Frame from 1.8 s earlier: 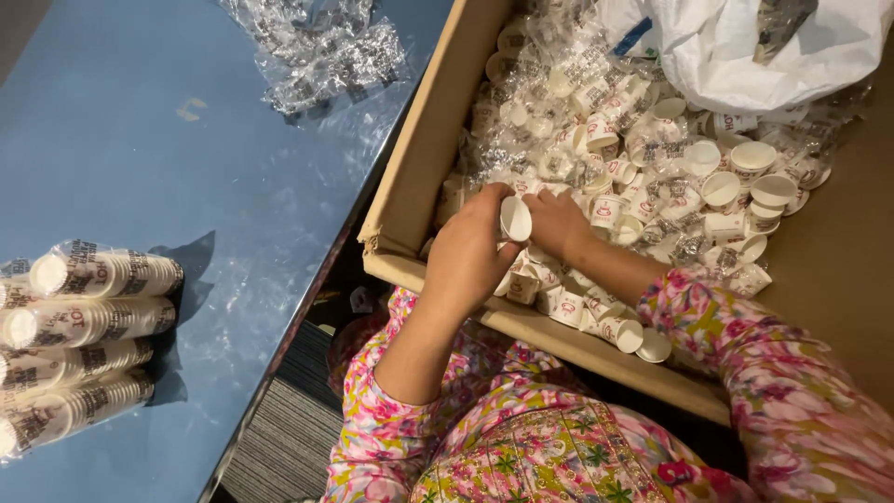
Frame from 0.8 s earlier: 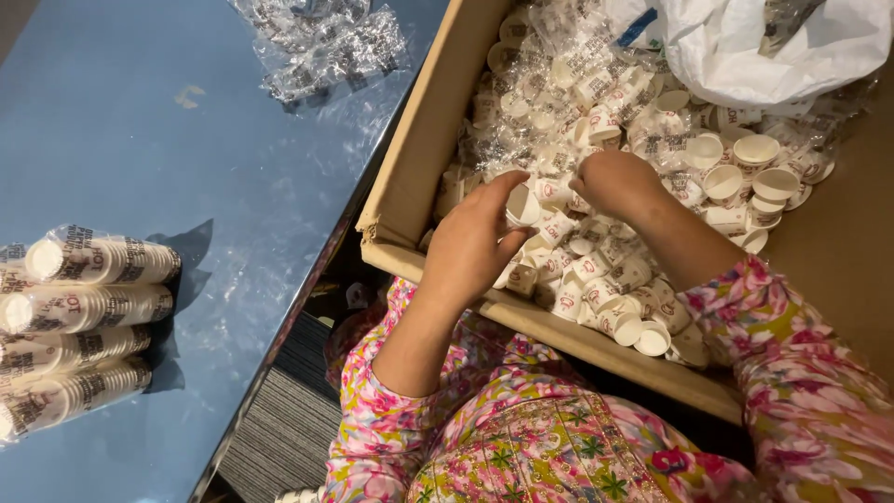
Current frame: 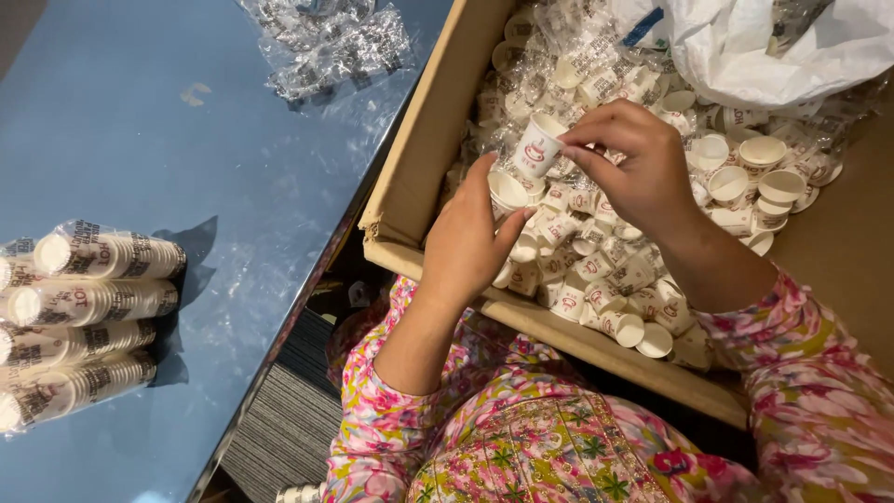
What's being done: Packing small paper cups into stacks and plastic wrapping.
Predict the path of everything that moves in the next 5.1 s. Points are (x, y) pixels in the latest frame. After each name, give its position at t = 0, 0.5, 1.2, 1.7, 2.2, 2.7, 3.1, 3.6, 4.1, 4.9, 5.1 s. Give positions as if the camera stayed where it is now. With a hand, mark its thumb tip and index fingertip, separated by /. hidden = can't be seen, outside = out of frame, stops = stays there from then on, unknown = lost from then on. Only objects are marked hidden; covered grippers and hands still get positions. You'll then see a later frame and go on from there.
stack of white paper cups: (507, 193) (510, 187) (514, 198) (518, 201) (520, 203) (522, 196) (524, 203) (525, 194) (529, 192) (527, 196) (524, 189)
small printed paper cup: (538, 145) (514, 178) hidden hidden hidden hidden hidden hidden hidden hidden hidden
left hand: (532, 213)/(493, 152) (521, 215)/(501, 137) (535, 218)/(506, 174) (537, 222)/(509, 174) (538, 223)/(510, 173) (540, 227)/(502, 150) (533, 226)/(524, 174) (541, 223)/(507, 147) (539, 219)/(527, 149) (549, 223)/(508, 136) (541, 217)/(524, 152)
right hand: (564, 158)/(564, 145) (541, 195)/(532, 184) (522, 247)/(521, 248) (543, 228)/(545, 218) (542, 224)/(538, 205) (542, 197)/(539, 186) (535, 211)/(529, 194) (582, 149)/(579, 138) (557, 172)/(540, 166) (560, 186)/(552, 175) (565, 168)/(553, 157)

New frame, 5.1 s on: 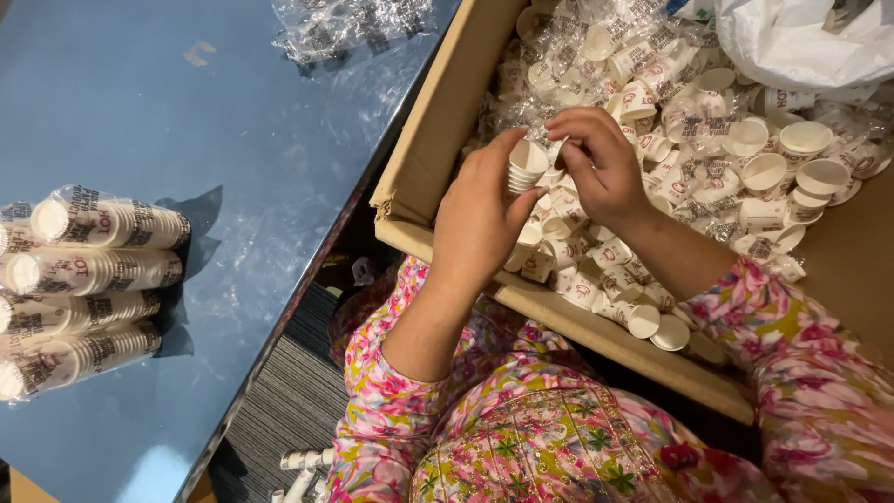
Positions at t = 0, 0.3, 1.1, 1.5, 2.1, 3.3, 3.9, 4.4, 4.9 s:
stack of white paper cups: (525, 168) (525, 170) (534, 174) (535, 176) (534, 176) (543, 196) (544, 174) (536, 168) (533, 175)
small printed paper cup: hidden hidden hidden (566, 183) (560, 161) (560, 186) hidden hidden hidden
left hand: (543, 197)/(525, 128) (547, 196)/(519, 132) (543, 198)/(531, 143) (544, 203)/(531, 145) (540, 208)/(531, 140) (554, 227)/(522, 112) (550, 210)/(540, 128) (551, 202)/(526, 113) (554, 196)/(521, 118)
right hand: (568, 144)/(555, 132) (539, 217)/(538, 212) (563, 207)/(542, 189) (584, 205)/(580, 193) (571, 170)/(571, 166) (564, 162)/(561, 157) (523, 210)/(514, 183) (570, 162)/(551, 129) (574, 146)/(550, 94)

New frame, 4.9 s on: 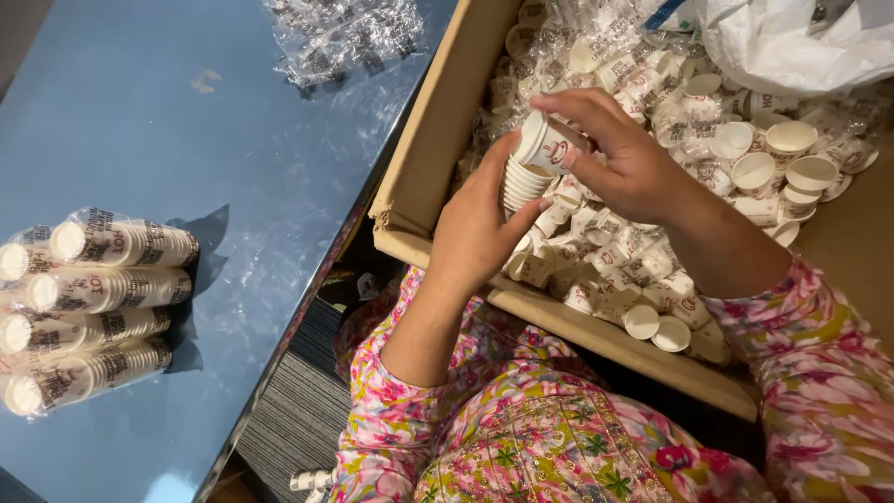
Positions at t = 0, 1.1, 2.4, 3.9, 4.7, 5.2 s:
stack of white paper cups: (525, 184) (519, 178) (516, 179) (518, 170) (520, 175) (519, 166)
small printed paper cup: hidden hidden hidden hidden (550, 127) (523, 151)
left hand: (546, 205)/(512, 130) (541, 207)/(500, 132) (538, 214)/(501, 129) (530, 205)/(514, 129) (534, 205)/(510, 124) (533, 203)/(499, 113)
right hand: (564, 156)/(538, 107) (564, 197)/(568, 181) (531, 198)/(531, 169) (570, 132)/(552, 120) (570, 126)/(568, 116) (553, 169)/(546, 169)

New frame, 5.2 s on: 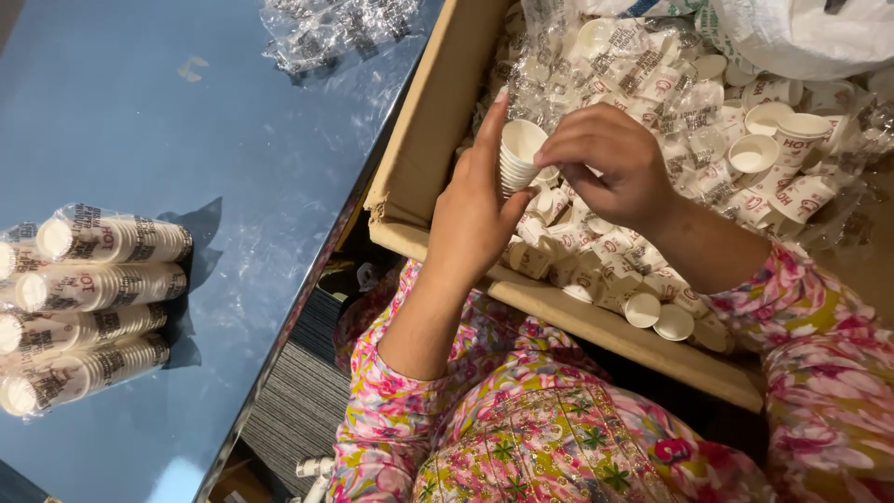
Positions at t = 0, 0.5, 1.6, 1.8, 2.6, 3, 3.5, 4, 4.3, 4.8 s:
stack of white paper cups: (520, 156) (526, 158) (566, 169) (567, 166) (562, 170) (554, 172) stops
left hand: (534, 195)/(500, 102) (535, 193)/(513, 110) (558, 226)/(545, 138) (557, 231)/(546, 134) (565, 224)/(538, 147) (546, 215)/(529, 152) (537, 216)/(523, 152) stops
right hand: (554, 160)/(547, 160) (534, 221)/(530, 221) (609, 175)/(593, 125) (614, 170)/(596, 131) (604, 177)/(595, 133) (585, 195)/(588, 141) (554, 217)/(573, 150) (558, 214)/(574, 150) (562, 212)/(573, 149) (572, 209)/(573, 148)

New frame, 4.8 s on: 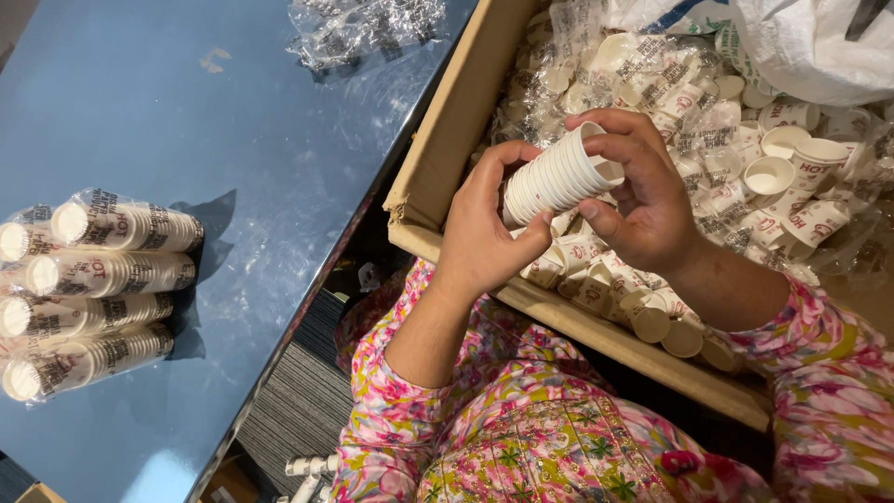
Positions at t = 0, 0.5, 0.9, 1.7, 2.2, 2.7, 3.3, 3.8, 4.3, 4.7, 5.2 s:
stack of white paper cups: (559, 176) (556, 177) (557, 178) (539, 171) (533, 163) (533, 161) (539, 164) (540, 160) (540, 165) (544, 165) (509, 149)
left hand: (546, 215)/(531, 153) (544, 217)/(529, 156) (544, 217)/(529, 155) (563, 187)/(537, 119) (554, 173)/(524, 110) (551, 173)/(517, 108) (567, 183)/(532, 118) (558, 176)/(525, 112) (562, 177)/(528, 115) (565, 186)/(522, 109) (531, 158)/(477, 99)
right hand: (581, 210)/(584, 148) (586, 204)/(582, 151) (601, 199)/(583, 151) (540, 187)/(532, 165) (529, 209)/(526, 194) (644, 90)/(652, 84) (574, 140)/(557, 132) (520, 214)/(509, 206) (541, 185)/(538, 178) (598, 103)/(585, 108) (520, 183)/(518, 196)

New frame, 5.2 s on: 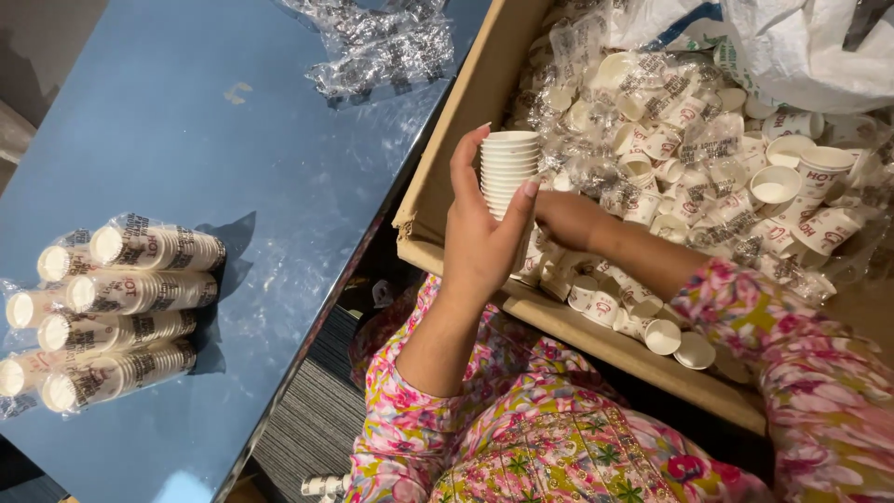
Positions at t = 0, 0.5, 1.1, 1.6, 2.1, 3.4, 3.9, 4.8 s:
stack of white paper cups: (508, 175) (519, 175) (556, 185) (538, 190) (517, 170) (507, 180) (546, 206) (503, 163)
small printed paper cup: hidden hidden hidden hidden hidden (559, 133) (581, 154) hidden
left hand: (529, 183)/(478, 129) (541, 185)/(494, 127) (582, 219)/(547, 134) (561, 215)/(530, 136) (536, 182)/(489, 118) (524, 195)/(484, 126) (563, 236)/(543, 146) (528, 189)/(481, 110)
right hand: (526, 206)/(524, 219) (540, 222)/(535, 213) (617, 136)/(610, 128) (568, 210)/(552, 151) (559, 219)/(540, 211) (581, 119)/(575, 112) (591, 146)/(578, 130) (497, 238)/(482, 218)

